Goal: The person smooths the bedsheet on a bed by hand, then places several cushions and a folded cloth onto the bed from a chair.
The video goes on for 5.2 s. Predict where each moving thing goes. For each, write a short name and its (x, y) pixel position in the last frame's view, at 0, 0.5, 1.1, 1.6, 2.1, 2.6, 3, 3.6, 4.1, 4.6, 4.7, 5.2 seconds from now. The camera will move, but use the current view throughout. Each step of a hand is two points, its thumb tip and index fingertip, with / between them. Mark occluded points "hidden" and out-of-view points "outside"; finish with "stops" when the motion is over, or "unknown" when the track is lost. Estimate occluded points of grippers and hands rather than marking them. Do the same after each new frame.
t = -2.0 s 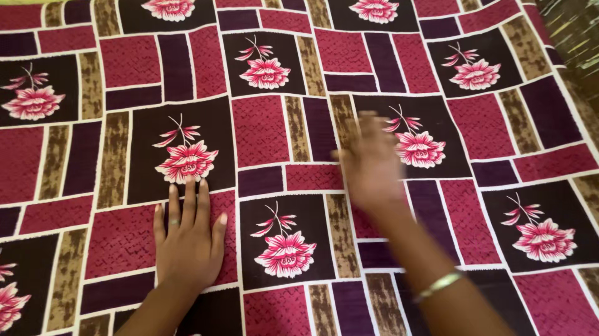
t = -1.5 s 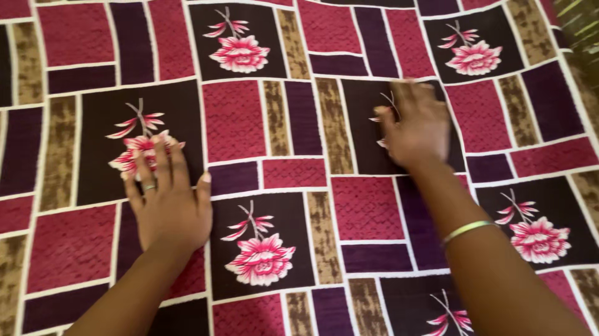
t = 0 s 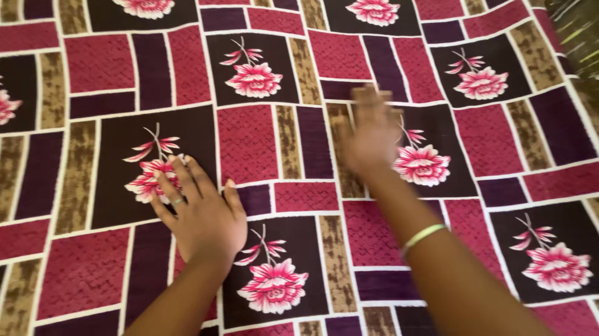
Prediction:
pink and purple floral bedsheet: (267, 196) (300, 161) (299, 149) (298, 154) (290, 148) (258, 176) (220, 199) (256, 163) (295, 147) (334, 128) (331, 130) (279, 134)
left hand: (227, 183)/(185, 159) (257, 153)/(215, 125) (264, 143)/(228, 108) (294, 152)/(279, 108) unknown
right hand: (339, 115)/(361, 84) (324, 109)/(344, 70) (344, 103)/(367, 67) (347, 106)/(370, 71) (343, 103)/(368, 67) (306, 120)/(326, 80) (275, 134)/(294, 97) (208, 178)/(208, 139) (363, 134)/(391, 100) (377, 161)/(387, 127) (420, 153)/(435, 123) (296, 153)/(314, 113)

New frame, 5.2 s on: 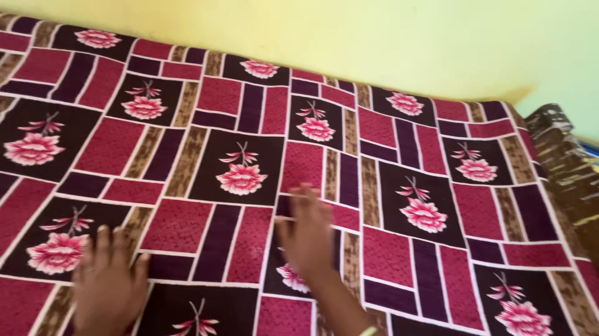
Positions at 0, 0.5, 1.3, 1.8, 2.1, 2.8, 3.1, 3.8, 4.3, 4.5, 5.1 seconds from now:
pink and purple floral bedsheet: (271, 205) (222, 228) (249, 228) (254, 225) (254, 226) (243, 241) (246, 237) (270, 215) (275, 209) (274, 207) (271, 193)
left hand: (151, 255)/(120, 226) (187, 253)/(164, 221) (269, 227)/(254, 192) (229, 210)/(215, 179) (139, 218)/(106, 197) (279, 228)/(269, 198) (197, 227)/(181, 196) (241, 240)/(227, 208) (184, 246)/(156, 221) (262, 245)/(244, 216) (162, 244)/(140, 217)
right hand: (282, 221)/(300, 193) (224, 225)/(235, 192) (299, 197)/(314, 172) (303, 197)/(316, 175) (300, 197)/(314, 175) (289, 211)/(301, 188) (297, 207)/(311, 185) (276, 215)/(284, 189) (356, 211)/(378, 192) (290, 226)/(304, 198) (357, 221)/(377, 202)

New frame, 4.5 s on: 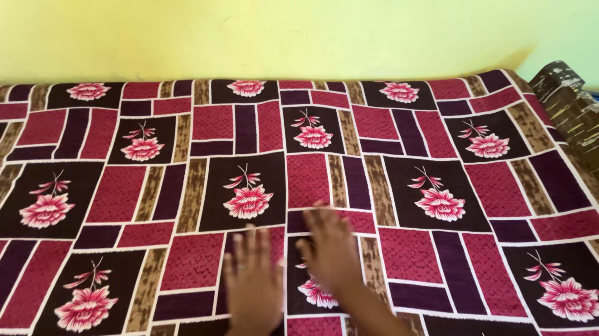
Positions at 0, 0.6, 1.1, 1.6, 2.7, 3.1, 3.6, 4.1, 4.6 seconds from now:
pink and purple floral bedsheet: (285, 219) (281, 203) (282, 218) (285, 231) (264, 258) (262, 240) (213, 256) (120, 306) outside
left hand: (277, 261)/(254, 232) (170, 271)/(144, 245) (276, 258)/(258, 227) (227, 236)/(202, 207) (63, 269)/(41, 264) (173, 257)/(148, 234) outside/(1, 317) outside outside
right hand: (304, 238)/(317, 205) (376, 224)/(395, 201) (295, 258)/(303, 224) (382, 197)/(409, 177) (404, 194)/(425, 174) (238, 226)/(238, 196) (188, 266)/(184, 231) (158, 309)/(148, 273) (121, 308)/(106, 279)

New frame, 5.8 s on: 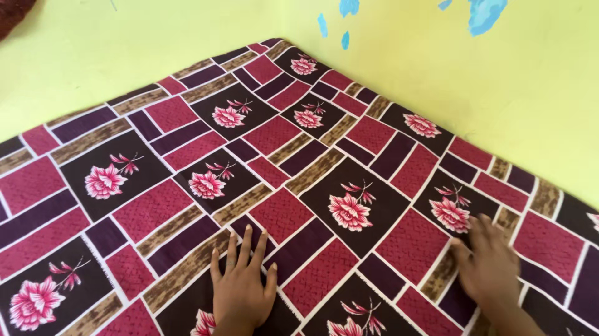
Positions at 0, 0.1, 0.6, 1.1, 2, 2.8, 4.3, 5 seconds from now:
pink and purple floral bedsheet: (299, 224) (297, 231) (268, 237) (247, 206) (316, 177) (308, 200) (376, 215) (370, 221)
left hand: (272, 263)/(264, 228) (272, 262)/(264, 226) (255, 272)/(248, 235) (266, 263)/(257, 228) (287, 233)/(278, 202) (283, 208)/(291, 182) (298, 209)/(305, 181) (314, 210)/(324, 182)
right hand: (444, 240)/(464, 216) (392, 246)/(398, 225) (359, 226)/(370, 197) (390, 225)/(403, 199) (375, 225)/(385, 200) (352, 237)/(376, 219) (334, 230)/(360, 214) (316, 227)/(341, 210)

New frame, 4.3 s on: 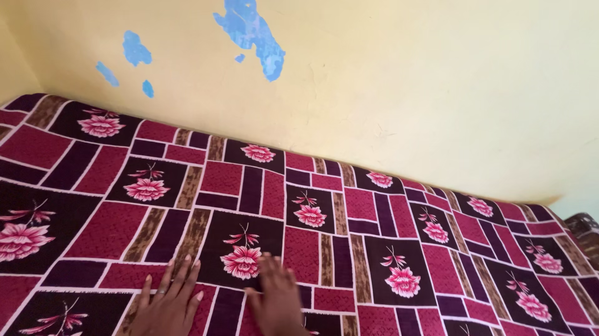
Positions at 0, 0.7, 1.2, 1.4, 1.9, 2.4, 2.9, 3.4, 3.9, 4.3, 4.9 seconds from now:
pink and purple floral bedsheet: (281, 252) (278, 261) (270, 258) (279, 262) (258, 268) (249, 262) (235, 264) (194, 285) (155, 289) (108, 312) (53, 334)
left hand: (201, 292)/(197, 259) (220, 282)/(217, 247) (197, 292)/(192, 260) (204, 291)/(198, 260) (198, 287)/(193, 256) (198, 286)/(191, 256) (211, 276)/(201, 247) (184, 280)/(169, 252) (85, 306)/(66, 278) (69, 306)/(52, 275) outside
right hand: (248, 289)/(264, 257) (230, 298)/(244, 264) (239, 285)/(262, 255) (224, 298)/(245, 258) (271, 270)/(298, 244) (301, 273)/(323, 249) (213, 276)/(229, 241) (257, 256)/(277, 232) (237, 271)/(258, 243) (80, 314)/(94, 275) (150, 263)/(180, 233)

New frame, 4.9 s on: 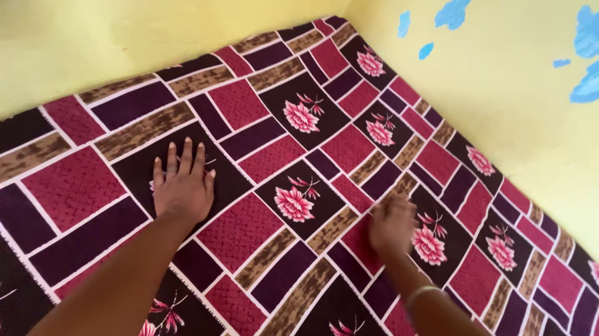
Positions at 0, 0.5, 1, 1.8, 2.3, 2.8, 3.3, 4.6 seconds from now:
pink and purple floral bedsheet: (309, 210) (284, 203) (272, 208) (273, 208) (270, 202) (277, 203) (270, 207) (264, 207)
left hand: (212, 171)/(201, 144) (223, 178)/(216, 150) (244, 174)/(239, 144) (267, 180)/(263, 147) (162, 137)/(147, 106) (277, 159)/(273, 131) (192, 143)/(175, 112) (179, 198)/(172, 161)
right hand: (375, 203)/(405, 194) (258, 195)/(282, 165) (336, 201)/(363, 191) (325, 190)/(351, 176) (367, 202)/(394, 191) (273, 183)/(288, 154) (383, 204)/(407, 207) (214, 206)/(235, 172)

